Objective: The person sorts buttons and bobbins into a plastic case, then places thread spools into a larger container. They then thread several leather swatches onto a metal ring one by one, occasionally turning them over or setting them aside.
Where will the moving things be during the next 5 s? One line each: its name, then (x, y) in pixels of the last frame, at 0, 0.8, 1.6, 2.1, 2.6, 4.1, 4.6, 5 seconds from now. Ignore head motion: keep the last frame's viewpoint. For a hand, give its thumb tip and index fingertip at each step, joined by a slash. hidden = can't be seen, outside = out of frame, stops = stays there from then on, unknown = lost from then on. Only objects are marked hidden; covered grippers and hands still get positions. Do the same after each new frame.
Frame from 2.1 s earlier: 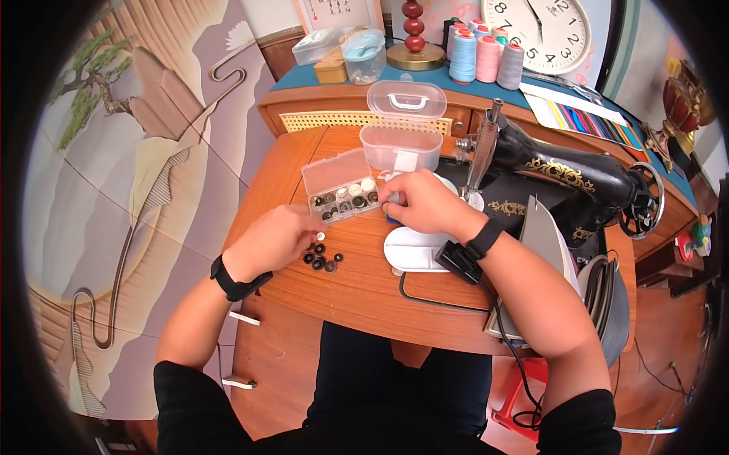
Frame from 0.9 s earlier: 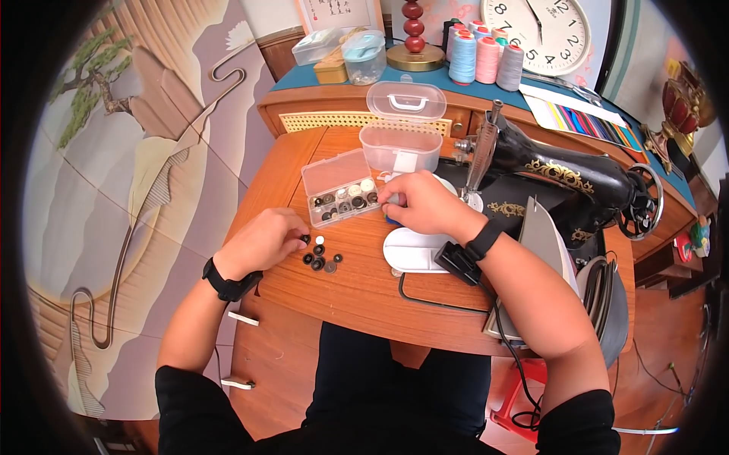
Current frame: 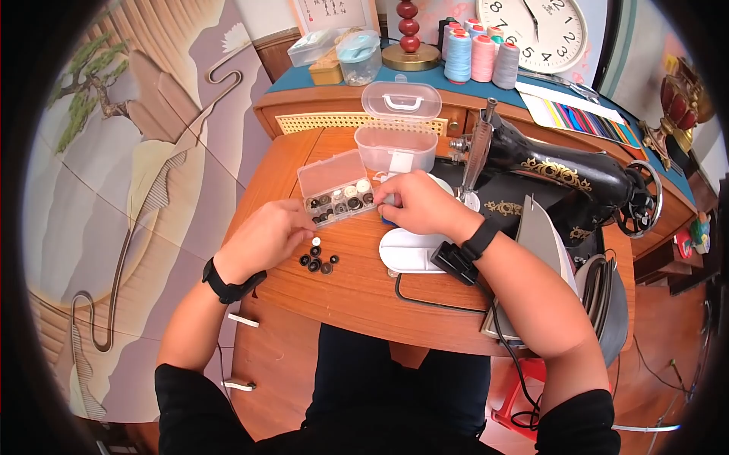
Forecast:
large black button: (314, 265) (314, 265) (314, 265) (314, 265) (314, 265) (315, 260) (307, 241) hidden
left hand: (306, 235)/(312, 227) (300, 262)/(299, 253) (302, 215)/(311, 211) (306, 249)/(319, 243) (301, 251)/(305, 243) (312, 269)/(314, 254) (307, 254)/(301, 242) (310, 227)/(311, 210)

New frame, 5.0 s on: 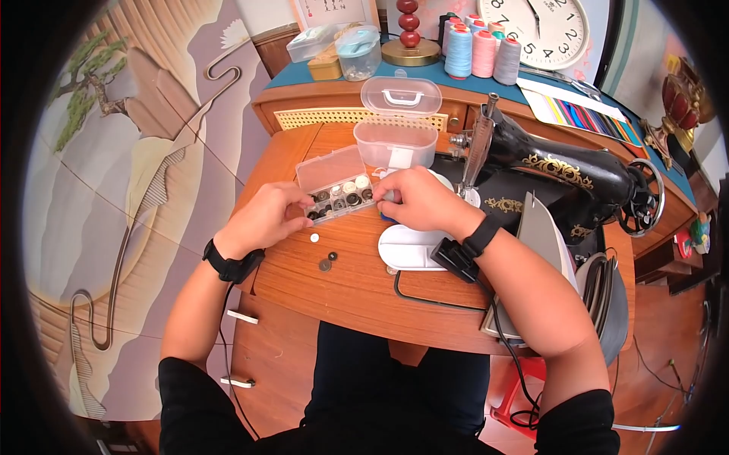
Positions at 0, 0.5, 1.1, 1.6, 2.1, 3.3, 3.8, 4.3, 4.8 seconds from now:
white button: (314, 238) (314, 238) (313, 243) (317, 230) (322, 214) (322, 214) hidden hidden hidden
left hand: (308, 223)/(309, 206) (310, 232)/(316, 210) (310, 245)/(309, 238) (312, 223)/(303, 218) (319, 210)/(316, 206) (315, 205)/(315, 199) (332, 259)/(334, 249) (318, 218)/(316, 211) (309, 191)/(305, 178)

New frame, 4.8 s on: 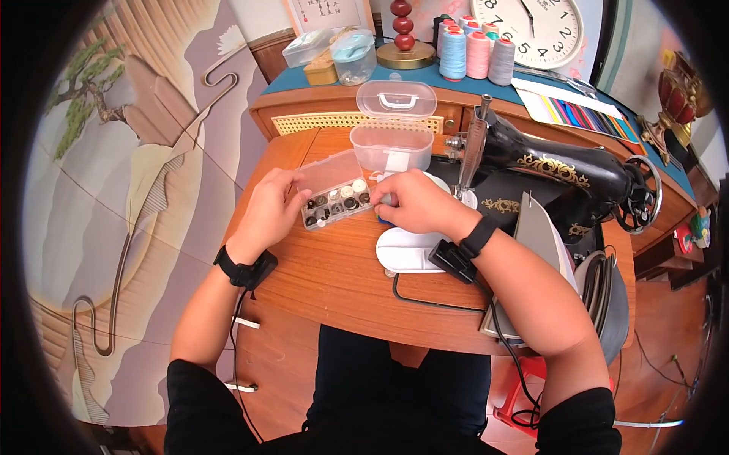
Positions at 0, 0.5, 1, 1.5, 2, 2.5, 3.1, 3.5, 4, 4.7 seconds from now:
small clear compartment case: (334, 196) (334, 194) (339, 201) (327, 196) (307, 177) (262, 169) stops
large clear lidded container: (392, 149) (392, 149) (392, 149) (392, 149) (392, 149) (393, 146) (379, 161) (368, 160) (373, 167) (364, 173)
round white case: hidden hidden hidden hidden hidden hidden (420, 195) (420, 199) (398, 156) (380, 181)
left hand: (306, 196)/(302, 183) (293, 172)/(286, 156) (332, 213)/(334, 190) (321, 214)/(325, 183) (302, 182)/(299, 156) (361, 135)/(358, 129) (341, 156)/(344, 152) (329, 143)/(336, 143) (346, 156)/(349, 157) (333, 159)/(336, 161)
right hand: (383, 209)/(379, 204) (382, 210)/(378, 203) (384, 185)/(383, 181) (396, 182)/(398, 180) (400, 202)/(394, 192) (405, 194)/(398, 182) (421, 197)/(408, 184) (420, 207)/(419, 195) (398, 164)/(392, 150) (405, 165)/(392, 148)

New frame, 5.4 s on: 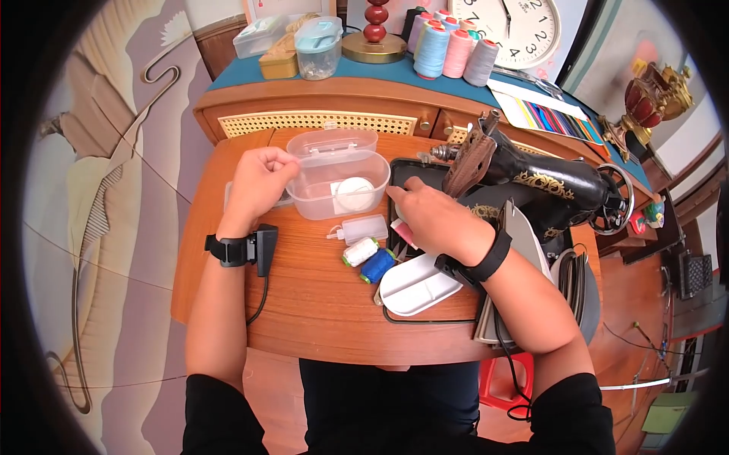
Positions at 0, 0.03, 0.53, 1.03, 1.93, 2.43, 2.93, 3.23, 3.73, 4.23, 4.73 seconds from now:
round green case: hidden hidden (403, 210) (378, 197) (366, 190) (374, 191) stops
small translucent squeeze bottle: (361, 230) (361, 230) (361, 230) (361, 230) (361, 230) (361, 230) (361, 230) (353, 233) (358, 162) (345, 171) (322, 198)
left hand: (295, 168)/(297, 168) (294, 168)/(297, 168) (294, 169)/(296, 170) (296, 168)/(298, 171) (302, 169)/(302, 173) (302, 169)/(301, 173) (303, 168)/(301, 172) (303, 167)/(301, 172) (311, 167)/(304, 178) (297, 141)/(304, 172) (299, 143)/(305, 171)
right hand: (409, 224)/(402, 200) (409, 224)/(402, 199) (420, 201)/(414, 191) (401, 197)/(387, 179) (391, 197)/(382, 184) (385, 209)/(374, 188) (388, 240)/(378, 225) (382, 241)/(374, 223) (381, 191)/(387, 172) (364, 196)/(373, 178) (357, 196)/(359, 183)

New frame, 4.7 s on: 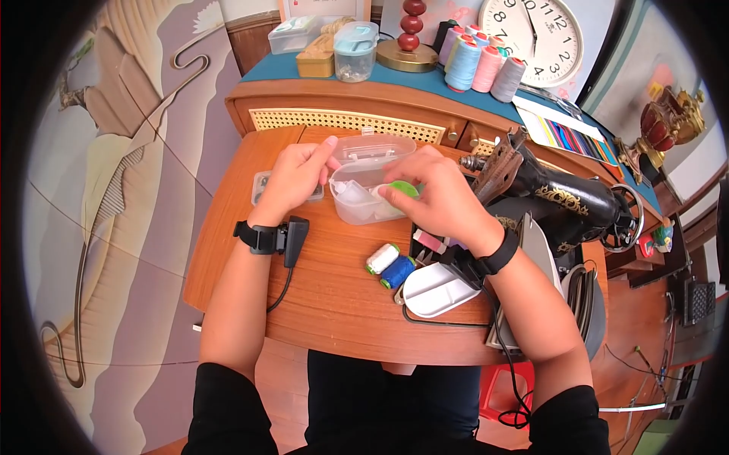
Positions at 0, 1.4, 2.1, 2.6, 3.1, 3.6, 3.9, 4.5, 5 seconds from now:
large clear lidded container: (370, 191) (378, 194) (370, 193) (379, 192) (372, 195) (372, 197) (373, 197) (380, 198) (398, 204)
small translucent squeeze bottle: (357, 195) (368, 187) (363, 198) (363, 198) (363, 198) (363, 198) (363, 198) (363, 198) (381, 205)
white thread spool: (383, 258) (383, 258) (383, 258) (378, 255) (379, 184) (374, 184) (380, 183) (395, 174) (402, 181)
left hand: (335, 141)/(337, 169) (346, 170)/(344, 166) (344, 176)/(337, 170) (352, 180)/(338, 178) (351, 172)/(340, 177) (351, 172)/(340, 177) (352, 172)/(341, 178) (354, 178)/(347, 176) (374, 192)/(383, 189)
right hand: (390, 196)/(392, 184) (407, 195)/(407, 190) (398, 213)/(399, 199) (397, 256)/(391, 251) (391, 191)/(393, 175) (387, 186)/(388, 179) (393, 185)/(389, 178) (405, 181)/(407, 169) (419, 188)/(422, 179)

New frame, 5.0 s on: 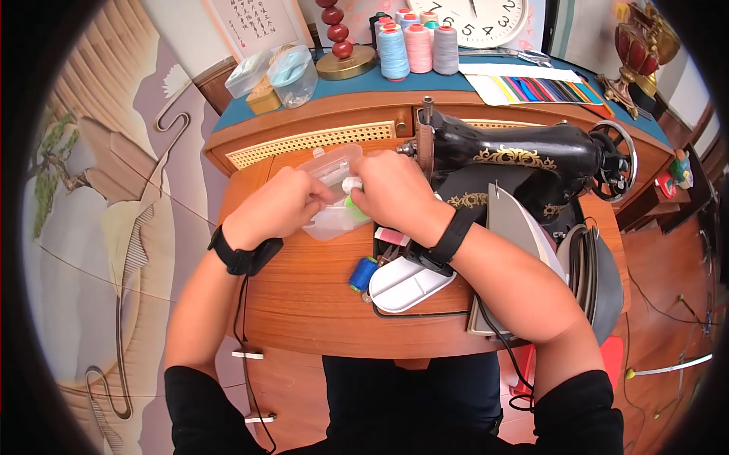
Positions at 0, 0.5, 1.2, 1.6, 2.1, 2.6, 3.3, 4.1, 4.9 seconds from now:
large clear lidded container: (338, 209) (335, 217) (327, 212) (324, 210) stops
white thread spool: (352, 185) (346, 188) (346, 190) (320, 210) stops
blue thread spool: (363, 274) (363, 274) (363, 274) (363, 274) (355, 268) (350, 182) (327, 216) stops
small pink and white packet: (392, 237) (392, 237) (392, 237) (392, 237) (392, 237) (392, 237) (390, 235) (348, 189) (349, 202)
left hand: (316, 205)/(326, 199) (308, 215)/(317, 210) (300, 191)/(289, 193) (298, 185)/(295, 195) (299, 183)/(297, 195) (298, 185)/(297, 192) stops
right hand: (361, 189)/(365, 179) (358, 194)/(363, 183) (347, 193)/(356, 182) (323, 218)/(322, 206) (360, 271)/(349, 261) (349, 194)/(344, 178) (373, 223)/(373, 217) (341, 201)/(337, 191) (417, 224)/(405, 222)

